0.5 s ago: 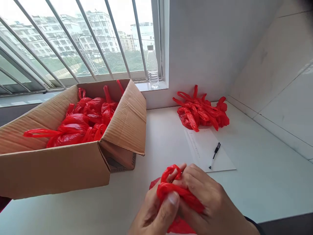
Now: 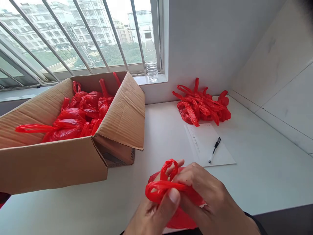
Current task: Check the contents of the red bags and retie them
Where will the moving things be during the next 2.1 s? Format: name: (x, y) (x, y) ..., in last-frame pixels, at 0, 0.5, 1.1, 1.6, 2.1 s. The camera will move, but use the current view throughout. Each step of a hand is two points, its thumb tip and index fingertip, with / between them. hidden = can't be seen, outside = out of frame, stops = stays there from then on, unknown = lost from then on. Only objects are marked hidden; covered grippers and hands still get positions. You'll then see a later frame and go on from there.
red plastic bag: (175, 199) (174, 199) (176, 192) (176, 193) (177, 190)
left hand: (175, 189)/(182, 174) (159, 177)/(173, 181) (173, 178)/(180, 187) (163, 185)/(177, 170) (163, 184)/(176, 167)
right hand: (179, 192)/(174, 187) (180, 190)/(174, 178) (183, 198)/(182, 186) (180, 171)/(170, 166) (181, 167)/(179, 173)

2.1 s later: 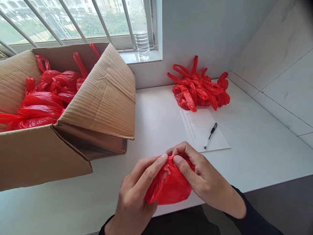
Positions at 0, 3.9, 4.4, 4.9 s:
red plastic bag: (170, 183) (51, 110) stops
right hand: (175, 158)/(173, 164) (185, 150)/(182, 152) unknown

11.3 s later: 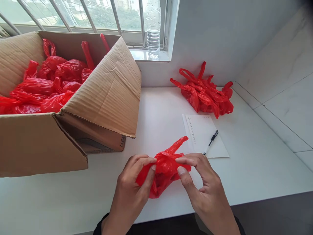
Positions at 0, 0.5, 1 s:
left hand: (154, 169)/(158, 164) (138, 160)/(138, 160) (131, 156)/(133, 156)
right hand: (182, 169)/(176, 163) (192, 159)/(189, 159) (208, 156)/(199, 153)

